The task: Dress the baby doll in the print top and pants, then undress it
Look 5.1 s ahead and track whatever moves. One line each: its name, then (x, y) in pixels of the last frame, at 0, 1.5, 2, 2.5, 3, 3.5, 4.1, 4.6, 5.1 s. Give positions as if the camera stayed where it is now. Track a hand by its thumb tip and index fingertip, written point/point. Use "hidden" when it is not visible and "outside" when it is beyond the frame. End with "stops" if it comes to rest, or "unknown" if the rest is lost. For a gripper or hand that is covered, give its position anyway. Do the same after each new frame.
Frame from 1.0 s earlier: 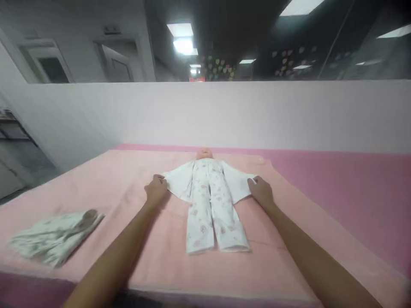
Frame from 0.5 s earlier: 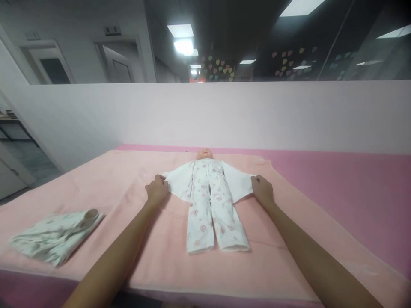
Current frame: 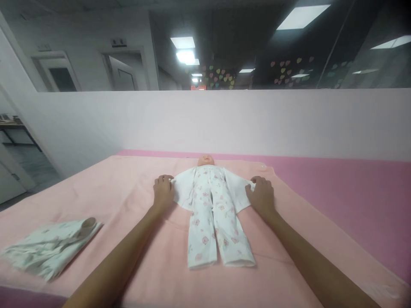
left hand: (170, 185)/(173, 180) (194, 167)/(191, 172) unknown
right hand: (250, 186)/(252, 182) (226, 175)/(225, 167) (226, 175)/(225, 167) (226, 175)/(225, 167) (226, 175)/(227, 168) (223, 169)/(221, 170) (222, 168)/(221, 169) (214, 175)/(217, 169) (213, 178)/(224, 179)

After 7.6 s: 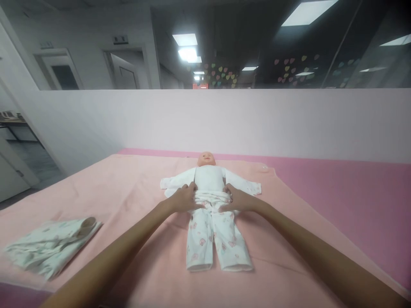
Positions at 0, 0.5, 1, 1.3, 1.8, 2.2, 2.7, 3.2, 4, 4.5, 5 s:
white print baby pants: (216, 227) (217, 228) (216, 228) (216, 227) (215, 229) (216, 232) (216, 237) (217, 237) (217, 241) (218, 245) (217, 250)
left hand: (207, 209)/(196, 195) (199, 221)/(197, 197) (202, 219)/(194, 202) (205, 219)/(194, 200) (206, 223)/(201, 207) (201, 244)/(202, 211) (206, 247)/(194, 224) (204, 272)/(201, 227) (202, 274)/(202, 235) (205, 269)/(201, 250) (203, 270)/(208, 258)
right hand: (221, 213)/(225, 195) (230, 225)/(224, 198) (228, 221)/(224, 201) (230, 226)/(225, 200) (224, 223)/(225, 205) (230, 241)/(226, 208) (227, 243)/(232, 218) (230, 261)/(219, 214) (234, 276)/(226, 230) (233, 271)/(230, 243) (233, 273)/(233, 255)

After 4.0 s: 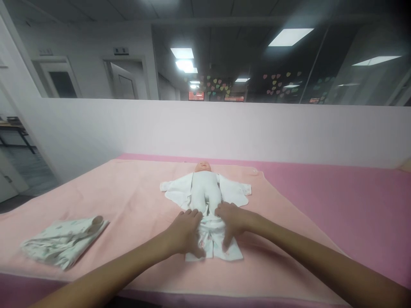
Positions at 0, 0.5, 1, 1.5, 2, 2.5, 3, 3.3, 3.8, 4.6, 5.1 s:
white print baby pants: (213, 236) (214, 240) (213, 244) (215, 251) (216, 245) (216, 257) (222, 294) (226, 256) (223, 200) (227, 183) (226, 199)
left hand: (200, 259)/(200, 228) (202, 255)/(199, 240) (201, 256)/(205, 245) (191, 257)/(206, 250) (203, 257)/(205, 237) (192, 252)/(199, 254) (208, 307)/(212, 288) (206, 262)/(206, 243) (211, 174)/(204, 174) (217, 131)/(215, 132) (236, 139)/(226, 134)
right hand: (226, 257)/(220, 223) (226, 254)/(223, 233) (226, 257)/(226, 243) (236, 256)/(225, 250) (229, 258)/(219, 244) (239, 254)/(235, 256) (237, 297)/(247, 306) (248, 263)/(251, 259) (239, 178)/(246, 174) (249, 137)/(254, 139) (261, 145)/(244, 153)

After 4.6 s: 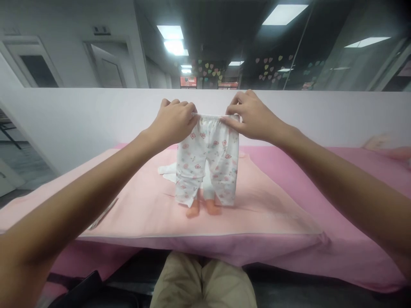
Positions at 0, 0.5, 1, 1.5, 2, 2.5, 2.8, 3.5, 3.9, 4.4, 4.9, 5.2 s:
white print baby pants: (207, 156) (206, 165) (200, 168) (203, 179) (211, 178) (214, 175) (210, 180) (216, 179) (216, 177) (215, 176) (225, 174) (209, 176)
left hand: (198, 116)/(198, 117) (212, 122)/(206, 118) (217, 120)/(208, 121) (217, 128)/(208, 124) (217, 120)/(214, 130) (213, 118)/(214, 126) (212, 118)/(213, 123) (220, 120)/(220, 128) (219, 121)/(225, 125) (219, 113)/(226, 121) (217, 120)/(217, 117) (213, 124)/(210, 122)
right hand: (220, 120)/(227, 122) (224, 124)/(216, 131) (221, 142)/(212, 137) (216, 135)/(221, 136) (217, 132)/(230, 135) (210, 135)/(221, 128) (213, 136)/(226, 132) (213, 136)/(230, 131) (214, 136)/(220, 119) (211, 134)/(215, 124) (220, 130)/(225, 109) (223, 142)/(222, 120)

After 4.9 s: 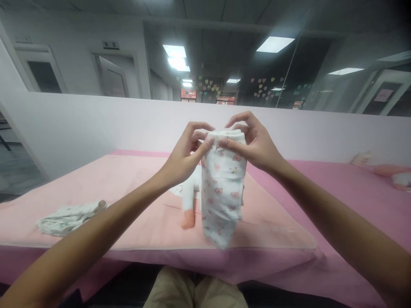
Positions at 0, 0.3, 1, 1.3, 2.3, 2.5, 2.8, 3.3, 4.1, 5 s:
white print baby pants: (223, 187) (208, 187) (220, 193) (216, 192) (217, 167) (213, 180) (205, 197) (205, 195) (206, 198) (149, 184)
left hand: (217, 138)/(216, 134) (214, 141)/(211, 138) (213, 148)/(208, 151) (216, 144)/(210, 144) (206, 224)/(208, 212) (187, 218)/(191, 207) (173, 210)/(178, 200) (179, 185)/(184, 186) (214, 178)/(207, 177) (138, 175)/(140, 169)
right hand: (219, 146)/(224, 127) (222, 157)/(221, 136) (218, 156)/(223, 146) (220, 156)/(222, 139) (215, 115)/(222, 120) (234, 134)/(237, 140) (240, 167)/(238, 171) (234, 178)/(232, 180) (218, 175)/(207, 181) (169, 192)/(174, 189)

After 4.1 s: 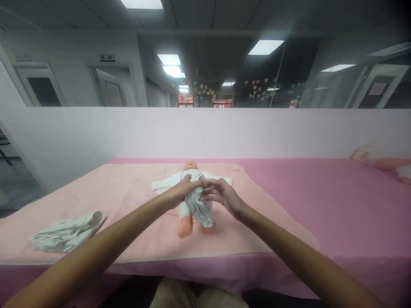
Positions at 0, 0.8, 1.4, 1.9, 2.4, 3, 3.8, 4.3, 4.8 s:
white print baby pants: (200, 204) (144, 191) (107, 201) stops
white long-sleeved baby top: (168, 183) (168, 183) (168, 183) (168, 183) (174, 192) (174, 191) (178, 190) (184, 191) (180, 190)
baby doll: (191, 177) (191, 177) (191, 177) (191, 177) (191, 177) (190, 185) (196, 186) (200, 184) (199, 188)
left hand: (208, 182)/(202, 182) (133, 183)/(136, 177) (101, 193)/(93, 194) (106, 192)/(99, 191) (181, 179)/(181, 176) (178, 181)/(179, 177) (171, 180)/(174, 178) (171, 182)/(174, 180) (173, 179)/(173, 176)
right hand: (210, 179)/(201, 186) (165, 198)/(170, 195) (178, 192)/(181, 191) (182, 188)/(184, 183) (184, 178)/(184, 175) (180, 182)/(181, 177) (186, 178)/(188, 171) (194, 172)/(195, 167) (187, 177)/(188, 171)

